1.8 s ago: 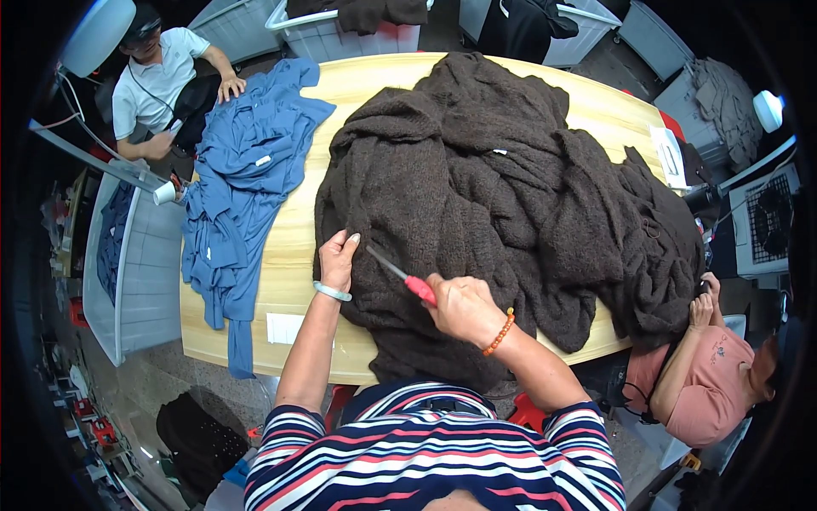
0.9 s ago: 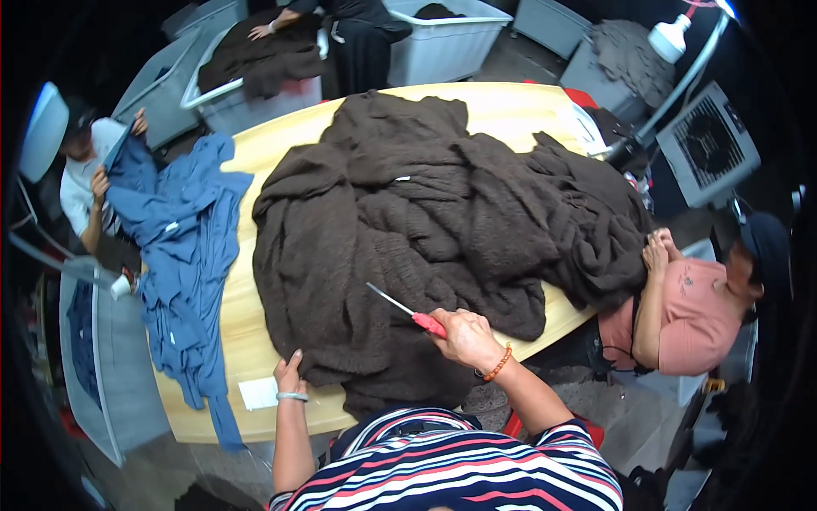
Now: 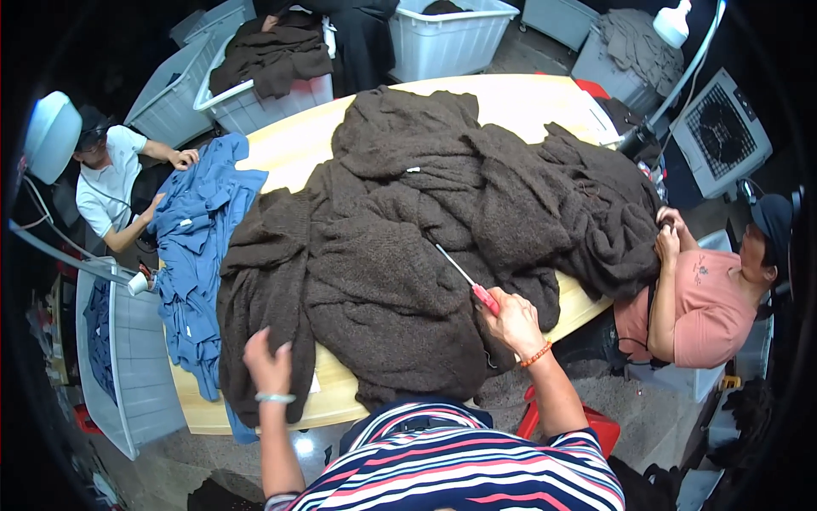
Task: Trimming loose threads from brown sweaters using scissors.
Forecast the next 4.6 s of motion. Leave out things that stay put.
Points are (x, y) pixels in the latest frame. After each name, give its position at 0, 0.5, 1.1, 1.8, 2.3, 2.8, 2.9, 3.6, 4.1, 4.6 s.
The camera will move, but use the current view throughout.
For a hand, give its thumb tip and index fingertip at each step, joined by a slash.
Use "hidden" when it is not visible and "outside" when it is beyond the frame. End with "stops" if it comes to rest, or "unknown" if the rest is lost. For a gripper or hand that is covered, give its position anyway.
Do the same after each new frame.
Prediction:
red-handled air blow gun with metal nozzle: (483, 295) (503, 308) (460, 311) (455, 317) (340, 331) (460, 284) (463, 290) (457, 327) (463, 298) (475, 291)
brown knit sweater: (387, 275) (406, 279) (352, 288) (339, 295) (349, 283) (352, 295) (361, 287) (376, 292) (370, 286) (371, 284)
left hand: (282, 350)/(263, 333) (388, 262)/(379, 241) (322, 350)/(297, 331) (363, 338)/(318, 313) (319, 316)/(297, 313) (407, 358)/(400, 345) (401, 328)/(392, 311) (382, 316)/(377, 299) (399, 291)/(395, 281) (416, 275)/(413, 272)
right hand: (485, 308)/(489, 300) (501, 318)/(507, 308) (460, 324)/(466, 313) (455, 333)/(458, 315) (351, 348)/(342, 323) (457, 302)/(459, 280) (459, 306)/(459, 283) (471, 336)/(468, 326) (470, 310)/(471, 298) (475, 304)/(467, 284)

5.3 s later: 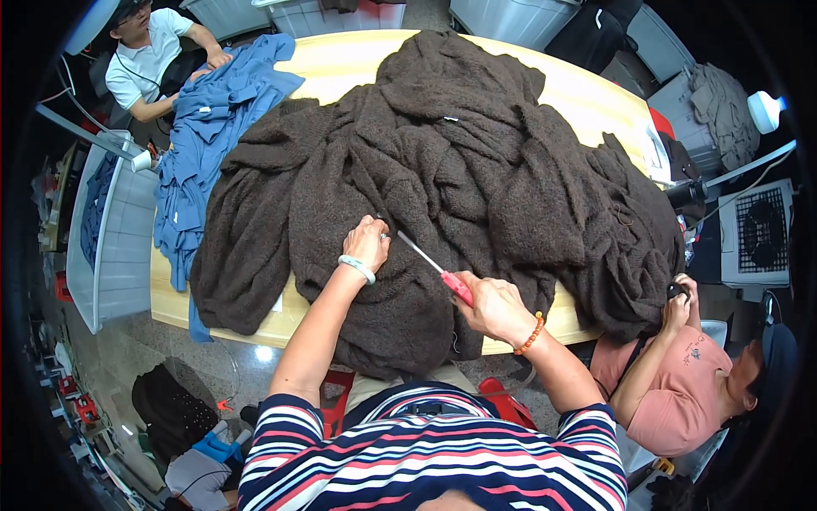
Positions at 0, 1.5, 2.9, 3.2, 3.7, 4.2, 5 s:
red-handled air blow gun with metal nozzle: (454, 284) (587, 478) (421, 323) (416, 330) (434, 289) (447, 275) (463, 279)
left hand: (385, 237)/(383, 227) (354, 279)/(347, 263) (344, 296)/(336, 286) (339, 294)/(339, 291) (365, 231)/(360, 229) (383, 217)/(380, 205) (400, 220)/(404, 205)
right hand: (456, 298)/(457, 278) (603, 509)/outside (429, 332)/(434, 320) (427, 339)/(435, 327) (437, 301)/(448, 291) (446, 287)/(455, 281) (465, 292)/(473, 281)

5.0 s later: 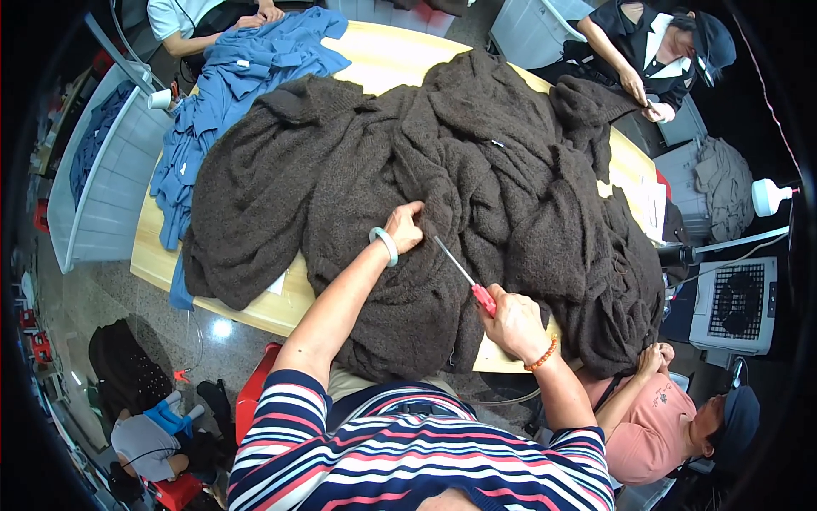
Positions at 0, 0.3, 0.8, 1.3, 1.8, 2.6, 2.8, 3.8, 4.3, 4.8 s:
red-handled air blow gun with metal nozzle: (481, 295) (473, 306) (492, 298) (492, 287) (498, 298) (491, 296) (494, 297) (459, 315) (441, 298) (449, 293)
brown knit sweater: (383, 224) (386, 223) (361, 218) (380, 222) (390, 223) (386, 222) (386, 222) (382, 225) (376, 224) (382, 218)
left hand: (420, 226)/(426, 212) (406, 221)/(407, 214) (256, 209)/(248, 198) (353, 322)/(362, 299) (423, 298)/(426, 263) (394, 292)/(382, 261) (397, 249)/(385, 231) (375, 223)/(383, 219) (378, 236)/(378, 227) (384, 202)/(388, 196)
right hand: (481, 307)/(490, 299) (477, 314)/(488, 310) (486, 306)/(493, 298) (486, 296)/(495, 290) (492, 307)/(502, 304) (487, 304)/(496, 300) (488, 307)/(497, 301) (462, 325)/(470, 317) (446, 309)/(456, 304) (452, 307)/(455, 296)

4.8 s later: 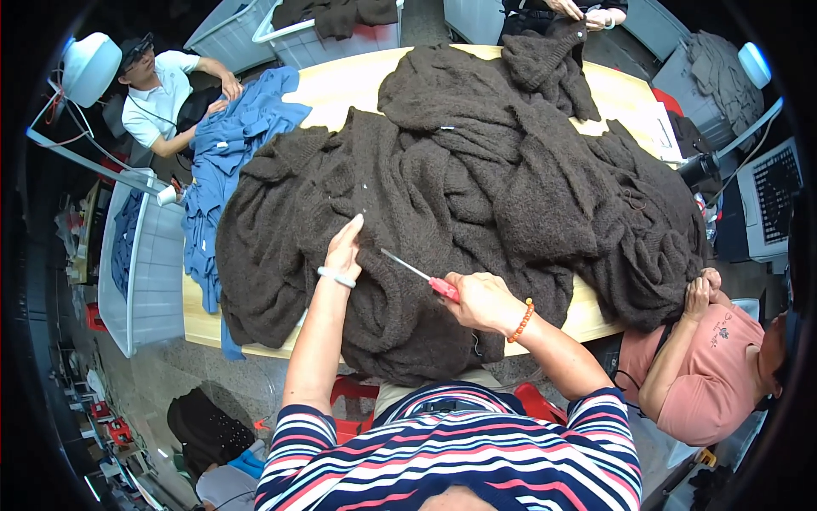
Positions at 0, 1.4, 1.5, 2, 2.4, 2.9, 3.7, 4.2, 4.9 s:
red-handled air blow gun with metal nozzle: (440, 287) (425, 266) (431, 256) (423, 238) (419, 235) (425, 272) (482, 322) (514, 304) (494, 296)
brown knit sweater: (370, 236) (365, 224) (367, 219) (362, 205) (365, 213) (361, 222) (355, 245) (343, 262) (303, 208)
left hand: (366, 222)/(371, 215) (367, 226)/(366, 220) (370, 218)/(370, 213) (378, 202)/(377, 200) (372, 208)/(372, 206) (372, 221)/(372, 217) (396, 259)/(402, 261) (416, 288)/(406, 282) (187, 226)/(191, 221)
right hand: (445, 300)/(448, 288) (431, 276)/(440, 271) (433, 269)/(443, 263) (430, 243)/(442, 241) (423, 244)/(435, 243) (433, 279)/(446, 274) (486, 331)/(493, 320) (509, 315)/(517, 307) (491, 306)/(499, 296)

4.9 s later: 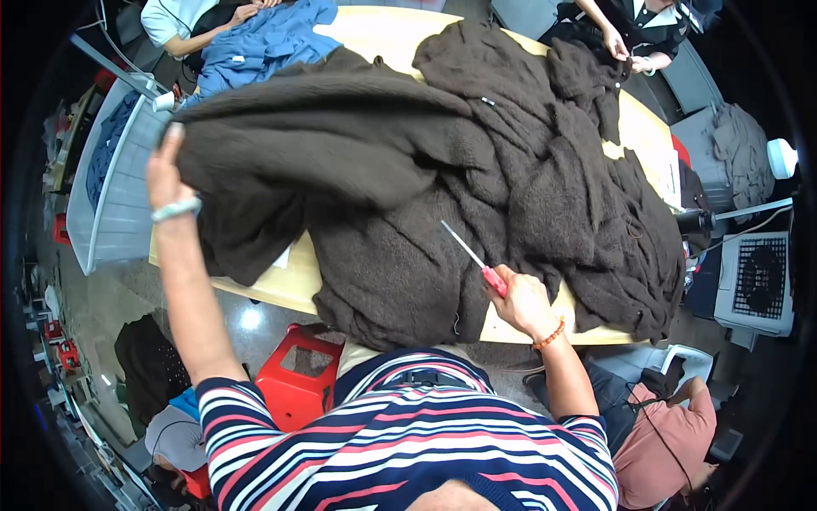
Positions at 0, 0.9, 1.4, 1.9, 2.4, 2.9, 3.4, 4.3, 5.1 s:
red-handled air blow gun with metal nozzle: (493, 278) (508, 304) (504, 311) (508, 302) (475, 276) (501, 285) (486, 318) (464, 312) (475, 315)
brown knit sweater: (319, 141) (303, 131) (267, 156) stops
brown knit sweater: (389, 275) (389, 275) (389, 275) (390, 211) (383, 206) (384, 214) (388, 218) stops
left hand: (184, 134)/(189, 130) (298, 129)/(313, 107) (377, 244)/(421, 206) (364, 134)/(383, 86) (372, 225)/(362, 220) (421, 270)/(416, 262) (428, 277)/(425, 272) (412, 270)/(412, 272) (369, 240)/(370, 242)
right hand: (487, 288)/(497, 280) (502, 311)/(512, 306) (500, 318)/(511, 315) (504, 311)/(516, 306) (477, 286)/(485, 277) (498, 296)/(504, 284) (494, 332)/(499, 320) (475, 320)/(481, 313) (480, 325)/(483, 313)

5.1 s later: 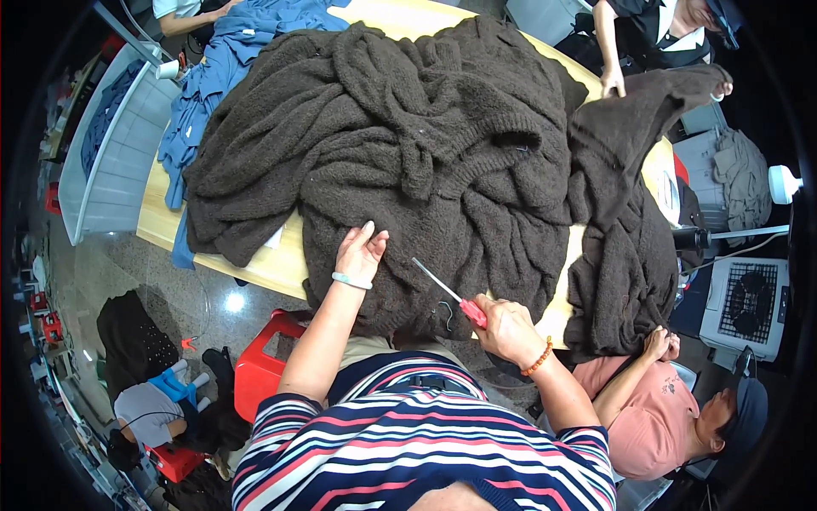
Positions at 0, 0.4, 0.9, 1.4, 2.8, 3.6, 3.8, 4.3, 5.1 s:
red-handled air blow gun with metal nozzle: (471, 310) (428, 271) (433, 283) (415, 225) (487, 289) (449, 297) (469, 305) (464, 319) (446, 312)
brown knit sweater: (389, 204) (385, 209) (373, 209) (366, 217) (365, 230) stops
left hand: (367, 224)/(368, 227) (375, 236)/(375, 239) (382, 236)/(375, 244) (334, 229)/(337, 221) (385, 264)/(368, 239) (413, 303)/(408, 275) (408, 325)/(416, 310) (382, 276)/(371, 255) (388, 272)/(384, 268)
right hand: (475, 321)/(480, 309) (443, 282)/(449, 278) (440, 296)/(446, 284) (415, 243)/(419, 222) (480, 299)/(486, 282) (452, 304)/(459, 294) (471, 313)/(476, 300) (469, 325)/(472, 312) (454, 318)/(462, 312)

